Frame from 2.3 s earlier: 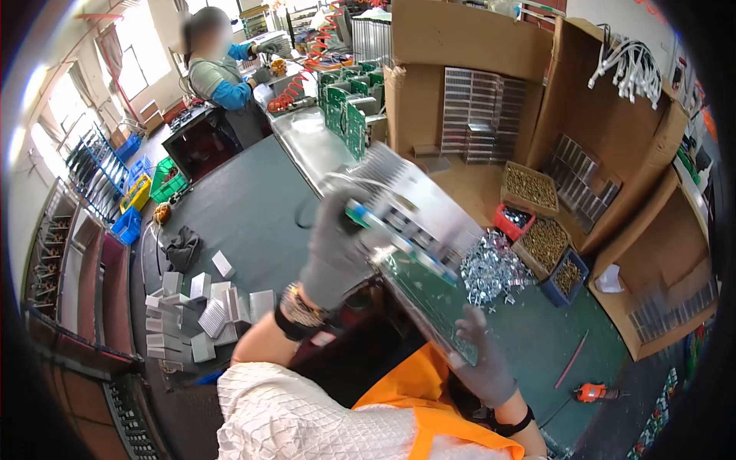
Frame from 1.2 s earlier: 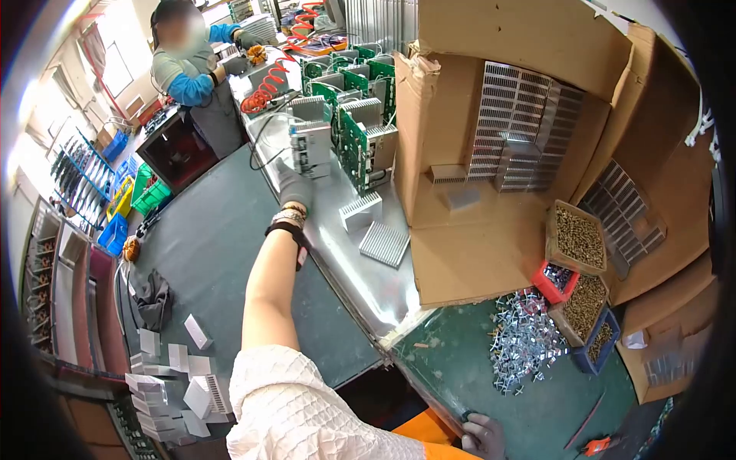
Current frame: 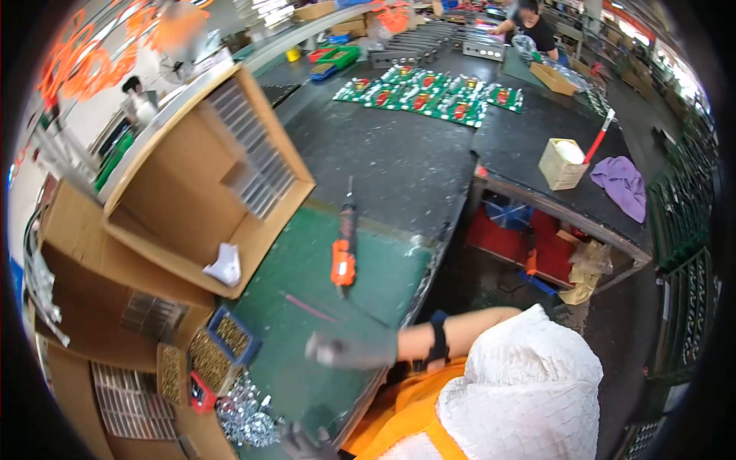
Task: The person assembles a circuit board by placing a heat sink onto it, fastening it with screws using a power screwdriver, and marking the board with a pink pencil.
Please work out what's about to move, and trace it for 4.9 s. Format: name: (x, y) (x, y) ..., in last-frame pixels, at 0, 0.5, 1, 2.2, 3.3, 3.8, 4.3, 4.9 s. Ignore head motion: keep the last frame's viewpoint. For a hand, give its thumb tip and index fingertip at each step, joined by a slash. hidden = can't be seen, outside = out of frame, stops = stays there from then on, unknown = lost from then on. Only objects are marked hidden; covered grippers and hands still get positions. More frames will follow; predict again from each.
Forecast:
green circuit board: (462, 110) (464, 103) (461, 107) (290, 391) (301, 372) stops
orange and black power screwdriver: (344, 247) (344, 247) (344, 247) (344, 247) (370, 245) (356, 355) (353, 370) (357, 345)
left hand: (325, 417)/(301, 408) (355, 377)/(343, 370) (350, 375)/(342, 368) (285, 429)/(266, 417) (212, 365)/(208, 365) (231, 360)/(231, 349) (222, 360)/(240, 355) (255, 316)/(250, 305)
right hand: (323, 357)/(316, 352) (454, 107)/(453, 101) (455, 109)/(453, 104) (320, 360)/(314, 367) (374, 242)/(353, 246) (373, 360)/(361, 368) (388, 402)/(356, 367) (394, 376)/(362, 349)

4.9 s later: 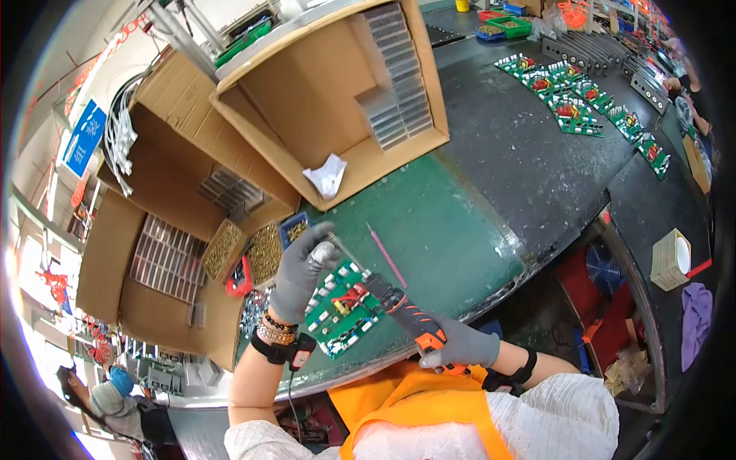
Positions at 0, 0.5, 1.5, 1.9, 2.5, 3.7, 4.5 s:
orange and black power screwdriver: (408, 316) (484, 259) (482, 257) (482, 257) (483, 264) (475, 273) (363, 291)
large aluminum heat sink: hidden hidden (327, 7) (327, 86) (418, 310) (341, 320) (344, 314)
left hand: (330, 244)/(332, 229) (370, 120)/(352, 106) (339, 11)/(289, 6) (332, 129)/(283, 76) (425, 323)/(417, 294) (333, 326)/(334, 314) (361, 342)/(338, 311)
right hand: (421, 367)/(410, 323) (486, 288)/(476, 264) (487, 284)/(471, 259) (484, 286)/(470, 263) (479, 281)/(474, 272) (472, 291)/(469, 284) (366, 328)/(363, 295)

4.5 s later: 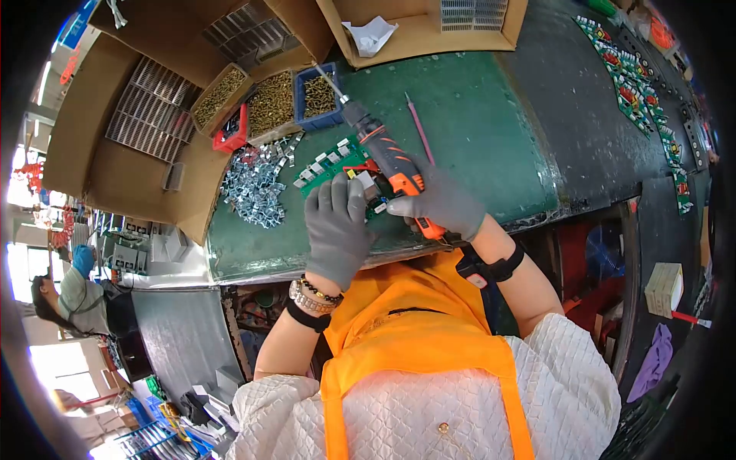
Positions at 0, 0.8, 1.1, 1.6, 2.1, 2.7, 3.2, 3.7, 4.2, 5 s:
green circuit board: (348, 181) (348, 189) (364, 196) (332, 146) (331, 147) (344, 142) (350, 135) (359, 131) (364, 132) (294, 173)
orange and black power screwdriver: (391, 164) (378, 180) (412, 177) (431, 249) (424, 233) (388, 212) (391, 204) (393, 193) (397, 189) (442, 184)
large aluminum heat sink: (361, 187) (356, 200) (359, 195) (317, 114) (317, 115) (337, 108) (345, 101) (354, 96) (361, 94) (285, 130)
left hand: (369, 228)/(358, 180) (355, 231)/(342, 180) (351, 236)/(346, 162) (314, 148)/(319, 115) (312, 146)/(316, 119) (308, 79)/(292, 82) (338, 83)/(320, 82) (352, 85)/(336, 82) (363, 92)/(348, 85) (297, 188)/(289, 161)
right hand: (393, 210)/(393, 168) (375, 230)/(373, 189) (410, 225)/(406, 184) (427, 302)/(434, 248) (423, 285)/(429, 240) (343, 266)/(328, 250) (340, 239)/(327, 224) (342, 226)/(332, 214) (338, 220)/(330, 210) (319, 197)/(319, 192)

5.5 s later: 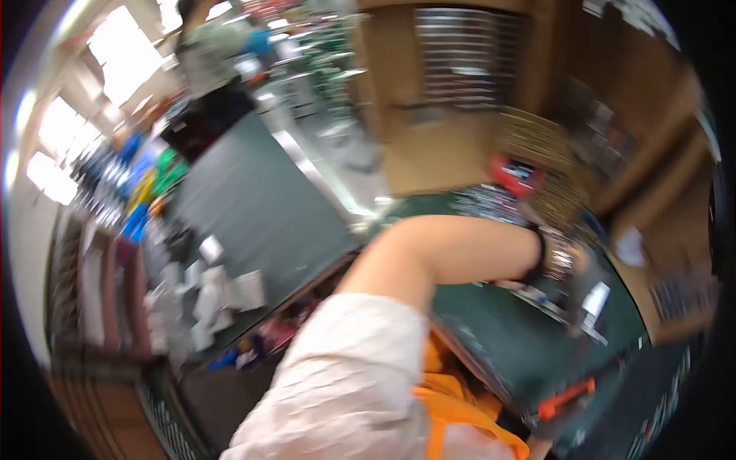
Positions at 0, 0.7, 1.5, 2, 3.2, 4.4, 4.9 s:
green circuit board: (558, 310) (566, 328) (566, 328) (566, 328) (566, 328) (574, 317) (573, 320)
orange and black power screwdriver: (575, 393) (614, 366) (612, 355) (617, 361) (607, 362) (509, 405) (511, 403)
left hand: (564, 336)/(574, 312) (552, 213)/(554, 210) (633, 221)/(633, 224) (667, 235)/(661, 239) (662, 242)/(654, 237) (584, 317)/(592, 292) (581, 321)/(590, 299)
right hand: (584, 398)/(585, 381) (588, 385)/(606, 357) (586, 381)/(607, 349) (591, 391)/(611, 352) (579, 391)/(605, 355) (475, 433)/(511, 404) (478, 431)/(510, 401)

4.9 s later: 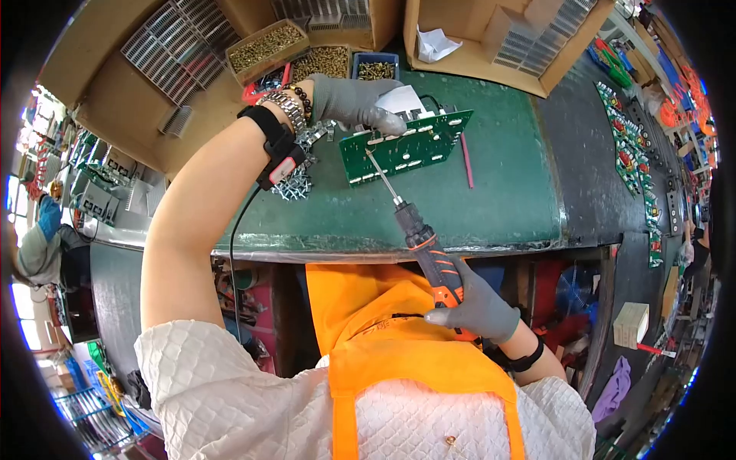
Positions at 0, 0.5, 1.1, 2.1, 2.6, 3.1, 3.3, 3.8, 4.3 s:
green circuit board: (405, 146) (407, 152) (403, 153) (389, 158) stops
orange and black power screwdriver: (434, 264) (415, 278) (441, 290) (474, 125) (464, 126) stops
large aluminum heat sink: (398, 102) (404, 109) (401, 111) (378, 122) stops
left hand: (405, 139)/(411, 114) (406, 148)/(416, 108) (399, 150)/(410, 115) (323, 78)/(322, 74) (338, 15)/(339, 22) outside outside outside/(377, 3) outside/(384, 8)
right hand: (427, 318)/(435, 264) (407, 344)/(411, 306) (436, 353)/(442, 290) (457, 172)/(460, 136) (461, 177)/(462, 130) stops

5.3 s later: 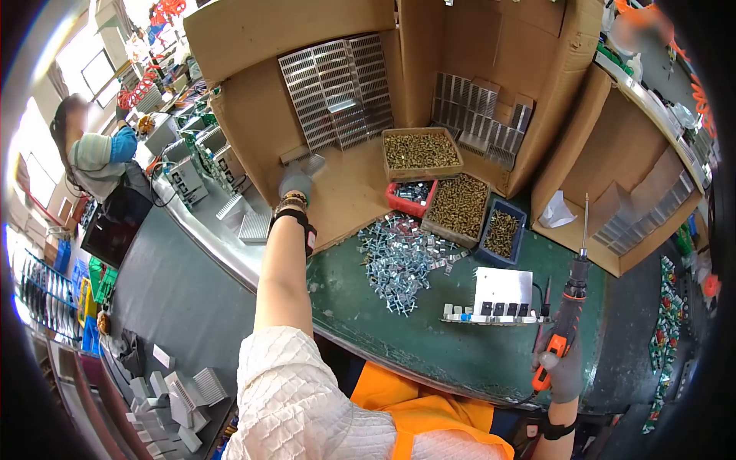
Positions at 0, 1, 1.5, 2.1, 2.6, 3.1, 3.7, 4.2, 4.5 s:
orange and black power screwdriver: (563, 322) (562, 330) (560, 332) (563, 329) (532, 404) (528, 398) (531, 402) stops
large aluminum heat sink: (504, 289) (504, 289) (504, 289) (491, 305) (492, 282) stops
small aluminum heat sink: (308, 168) (581, 299) (567, 306) (565, 315) (563, 299) stops
brass screw: (588, 197) (620, 216) (614, 213) (618, 218) (542, 315) (535, 310) (538, 312) stops
left hand: (306, 175)/(297, 166) (569, 280)/(572, 269) (553, 287)/(554, 283) (529, 337)/(547, 286) (534, 321)/(544, 278) (532, 319)/(541, 277) (533, 321)/(541, 279) stops
right hand: (541, 358)/(555, 327) (528, 361)/(547, 334) (528, 364)/(546, 328) (543, 359)/(552, 319) (515, 440)/(531, 402) (517, 432)/(524, 397) (522, 435)/(529, 396) (522, 442)/(523, 402) (520, 441)/(522, 404)

